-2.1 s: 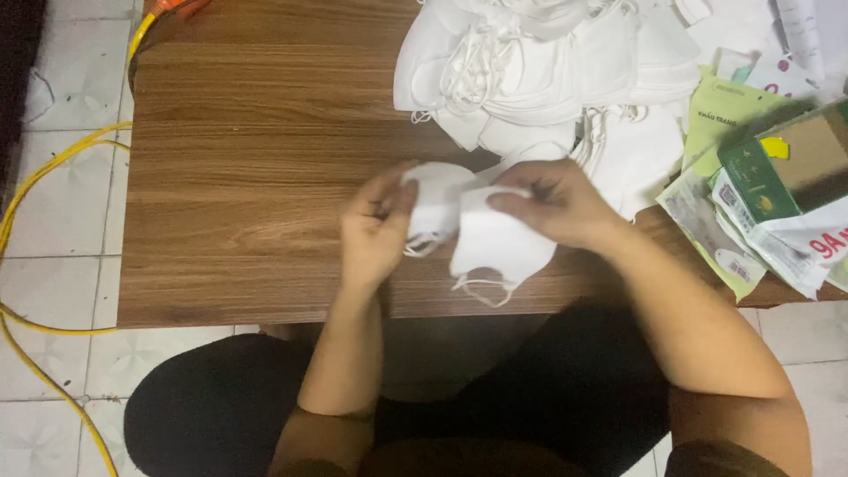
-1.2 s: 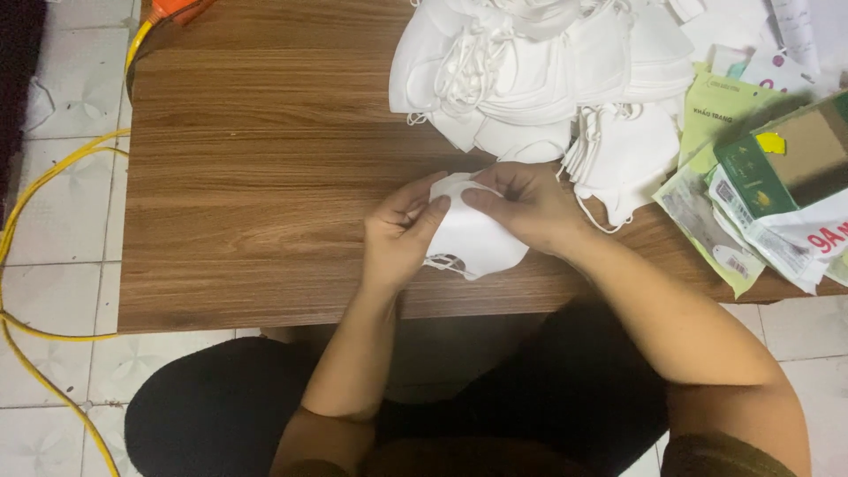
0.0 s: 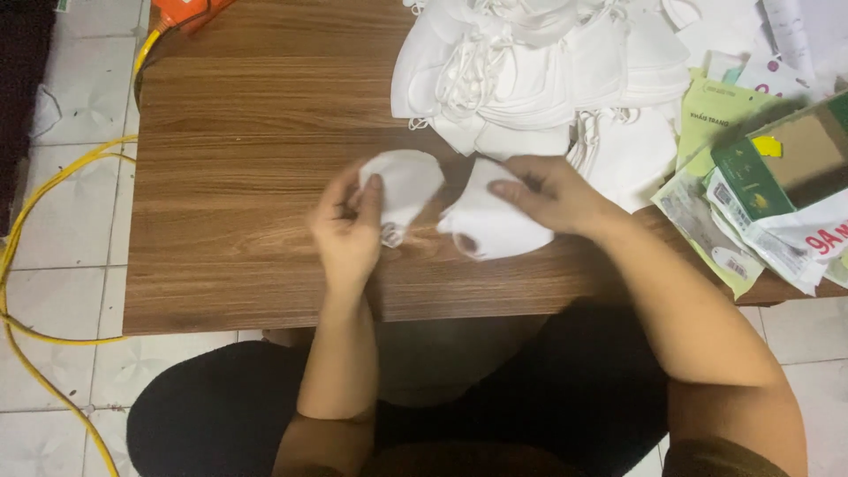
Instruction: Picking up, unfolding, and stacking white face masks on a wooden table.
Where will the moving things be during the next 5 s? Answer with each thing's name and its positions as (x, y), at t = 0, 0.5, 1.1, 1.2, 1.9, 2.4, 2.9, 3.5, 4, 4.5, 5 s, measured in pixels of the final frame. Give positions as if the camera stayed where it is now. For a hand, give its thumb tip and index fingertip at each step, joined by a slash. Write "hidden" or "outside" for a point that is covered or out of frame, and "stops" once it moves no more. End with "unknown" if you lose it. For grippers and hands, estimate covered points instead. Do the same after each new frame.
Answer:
stack of white face masks: (401, 189) (451, 224) (399, 181) (383, 185) (308, 165) (357, 169) (354, 170) (417, 194) (427, 204) (418, 206) (431, 201)
white face mask: (494, 216) (480, 243) (403, 181) (384, 182) hidden hidden hidden hidden hidden hidden hidden
bunch of white face masks: (440, 72) (440, 72) (440, 72) (440, 72) (443, 61) (547, 150) (584, 115) (520, 167) (542, 163) stops
white face mask: hidden hidden hidden hidden hidden hidden hidden hidden hidden (507, 150) (514, 171)
left hand: (373, 180)/(366, 159) (443, 207)/(441, 187) (379, 182)/(374, 159) (338, 173)/(322, 152) (258, 174)/(239, 155) (311, 161)/(288, 144) (305, 161)/(284, 145) (372, 169)/(362, 152) (390, 180)/(383, 165) (382, 180)/(374, 166) (405, 179)/(394, 162)
right hand: (497, 196)/(495, 192) (470, 219)/(477, 212) (482, 185)/(485, 180) (486, 169)/(489, 161) (475, 74)/(508, 38) (574, 158)/(582, 147) (573, 145)/(579, 119) (508, 171)/(516, 128) (506, 173)/(503, 149) (520, 154)/(517, 134) (540, 144)/(533, 133)

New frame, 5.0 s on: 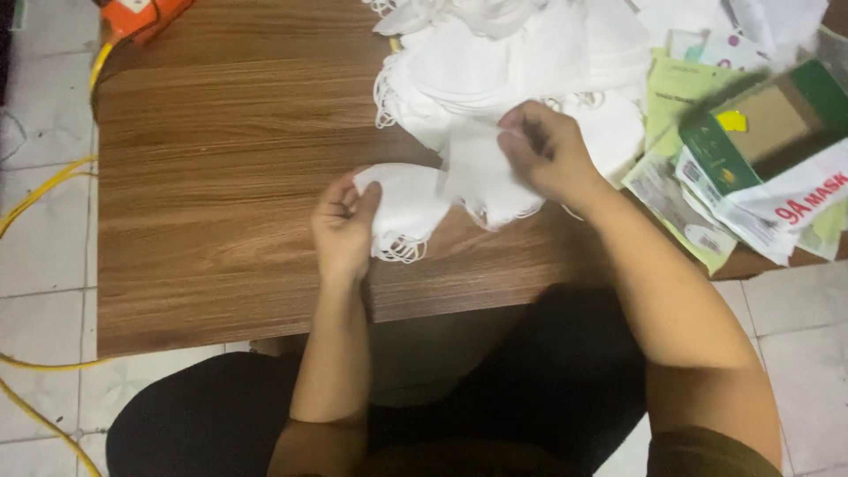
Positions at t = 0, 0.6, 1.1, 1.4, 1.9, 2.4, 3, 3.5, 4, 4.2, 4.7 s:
stack of white face masks: (404, 205) (411, 221) (422, 218) (433, 214) (410, 207) (417, 211) (411, 221) (422, 227) (412, 210) (400, 206) (387, 202)
white face mask: (485, 170) (447, 223) (427, 215) (438, 212) (412, 204) (419, 208) hidden hidden hidden hidden hidden
white face mask: hidden hidden hidden hidden (492, 167) (498, 170) (467, 214) (452, 231) (415, 206) (403, 203) (390, 199)
left hand: (376, 185)/(364, 168) (395, 192)/(389, 173) (391, 197)/(385, 171) (414, 215)/(421, 191) (382, 206)/(385, 176) (392, 209)/(398, 178) (399, 192)/(416, 182) (415, 204)/(428, 207) (382, 192)/(390, 191) (358, 183)/(368, 184) (354, 182)/(361, 179)
right hand: (508, 142)/(501, 131) (443, 188)/(448, 186) (434, 205)/(442, 176) (452, 179)/(451, 172) (498, 172)/(500, 141) (505, 169)/(512, 144) (455, 202)/(460, 188) (443, 211)/(452, 198) (488, 160)/(485, 148) (490, 178)/(488, 144) (492, 156)/(493, 143)

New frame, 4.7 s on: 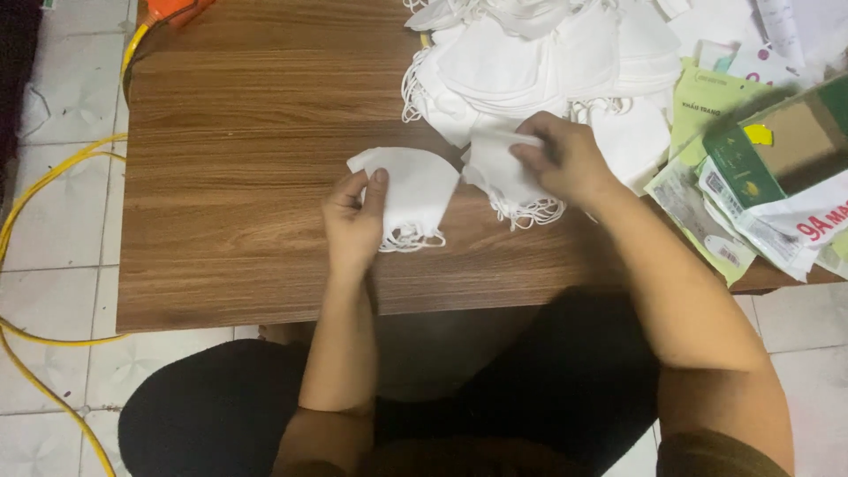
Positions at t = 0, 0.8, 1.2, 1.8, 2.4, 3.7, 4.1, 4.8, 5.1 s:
stack of white face masks: (411, 195) (439, 218) (444, 208) (429, 205) (435, 213) (430, 206) (435, 216) (439, 223) (444, 217)
white face mask: (506, 162) (464, 218) (448, 207) (432, 203) (438, 211) hidden hidden hidden hidden
white face mask: hidden hidden hidden (506, 173) (519, 193) (432, 203) (438, 213) hidden hidden
white face mask: hidden hidden hidden hidden hidden (504, 176) (507, 177) (472, 219) (447, 214)
left hand: (380, 173)/(386, 171) (422, 190)/(432, 189) (410, 187)/(418, 180) (389, 179)/(395, 176) (408, 188)/(423, 178) (391, 177)/(395, 169) (398, 190)/(404, 176) (419, 187)/(421, 180) (409, 186)/(412, 184)
right hand: (517, 156)/(518, 142) (464, 192)/(467, 186) (475, 174)/(476, 172) (514, 174)/(512, 147) (519, 177)/(516, 166) (508, 177)/(510, 147) (517, 169)/(519, 157) (470, 198)/(475, 186) (484, 169)/(484, 161)

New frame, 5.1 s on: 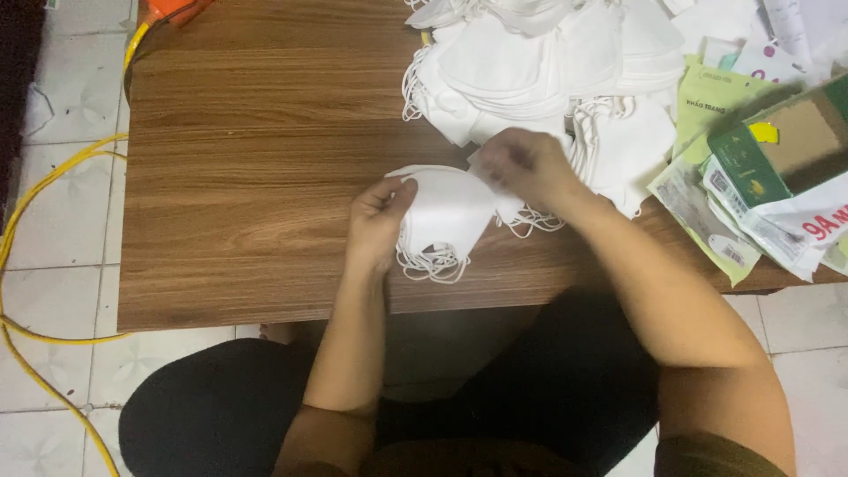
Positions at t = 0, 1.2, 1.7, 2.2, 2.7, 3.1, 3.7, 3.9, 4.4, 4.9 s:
stack of white face masks: (444, 216) (437, 214) (434, 202) (437, 223) (445, 226) (423, 196) (417, 200) (419, 202) (421, 202) (428, 216)
white face mask: (447, 213) (440, 211) (436, 199) hidden hidden hidden hidden hidden hidden hidden
white face mask: hidden (511, 184) (525, 193) (471, 228) (475, 231) (423, 192) (417, 196) (419, 198) (421, 198) hidden
white face mask: hidden hidden hidden hidden hidden (510, 185) (510, 185) (510, 185) (515, 179) (493, 215)
left hand: (408, 185)/(411, 183) (402, 182)/(404, 184) (401, 174)/(407, 170) (422, 189)/(437, 185) (436, 208)/(438, 191) (379, 183)/(384, 167) (361, 180)/(364, 169) (362, 180)/(367, 169) (366, 180)/(371, 169) (412, 184)/(416, 173)
right hand: (484, 167)/(483, 159) (506, 189)/(510, 168) (519, 186)/(520, 159) (465, 205)/(466, 194) (465, 204)/(469, 197) (515, 155)/(512, 137) (515, 175)/(513, 151) (521, 166)/(517, 155) (529, 151)/(525, 144) (494, 176)/(496, 161)

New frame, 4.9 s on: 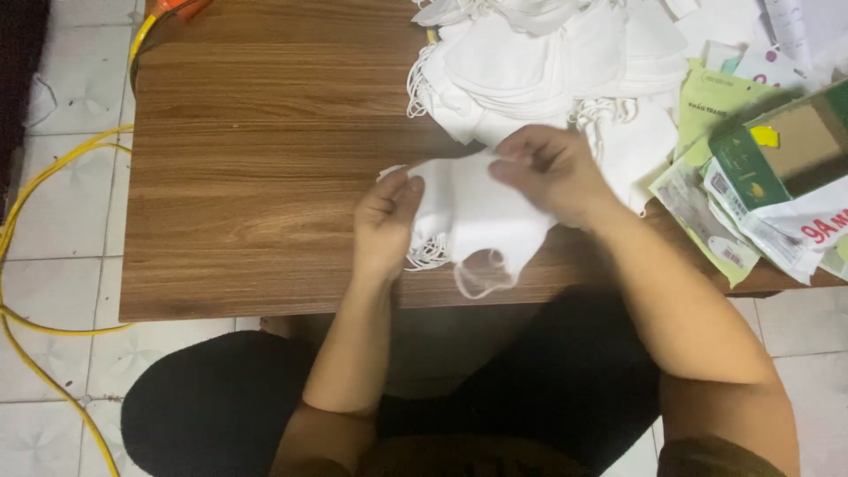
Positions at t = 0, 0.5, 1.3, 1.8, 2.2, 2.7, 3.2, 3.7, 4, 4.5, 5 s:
stack of white face masks: (431, 212) (440, 218) (434, 197) (403, 182) (401, 182) (445, 219) (453, 223) (422, 191) (410, 188) (410, 188) (447, 225)
white face mask: (496, 212) (474, 220) (435, 193) (403, 178) (401, 178) hidden hidden hidden hidden hidden hidden
white face mask: hidden hidden (513, 204) (510, 200) (527, 174) (482, 221) (479, 224) (423, 187) (411, 184) (411, 184) hidden
white face mask: hidden hidden hidden hidden hidden hidden hidden (508, 183) (508, 182) (536, 149) (476, 225)
left hand: (415, 180)/(419, 169) (422, 183)/(432, 170) (400, 181)/(407, 166) (351, 170)/(350, 148) (355, 172)/(357, 151) (431, 190)/(436, 171) (447, 199)/(444, 174) (374, 175)/(375, 155) (359, 171)/(356, 151) (367, 176)/(361, 150) (424, 191)/(437, 174)
right hand: (497, 173)/(499, 158) (466, 181)/(469, 175) (496, 142)/(491, 139) (508, 193)/(513, 167) (533, 152)/(531, 139) (476, 196)/(478, 187) (468, 197)/(471, 191) (510, 179)/(517, 141) (513, 177)/(520, 153) (556, 120)/(558, 115) (470, 199)/(474, 199)

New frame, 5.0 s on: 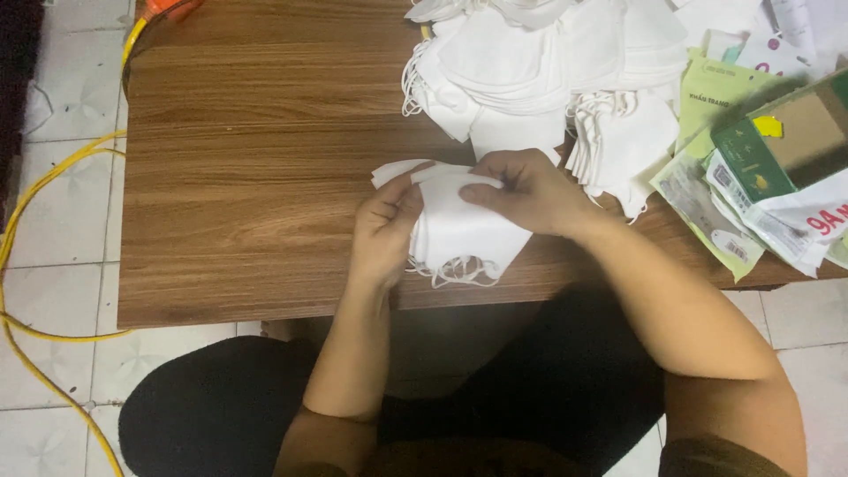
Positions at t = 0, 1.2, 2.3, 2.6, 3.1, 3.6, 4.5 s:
stack of white face masks: (444, 223) (415, 190) (447, 218) (456, 217) (375, 178) (331, 178) (350, 174)
white face mask: (473, 223) (416, 186) hidden hidden hidden hidden hidden
white face mask: (510, 148) (508, 171) (459, 211) (463, 213) (381, 173) hidden hidden
bundle of folded white face masks: (624, 143) (624, 143) (624, 143) (624, 143) (624, 143) (624, 143) (639, 109)
left hand: (420, 189)/(433, 171) (353, 175)/(357, 161) (421, 185)/(424, 165) (432, 193)/(430, 166) (336, 153)/(341, 121) (312, 180)/(301, 147) (310, 163)/(299, 142)
right hand: (467, 196)/(472, 196) (510, 159)/(516, 145) (461, 190)/(469, 199) (460, 188)/(470, 197) (561, 114)/(562, 111) (623, 135)/(638, 108) (694, 125)/(693, 83)

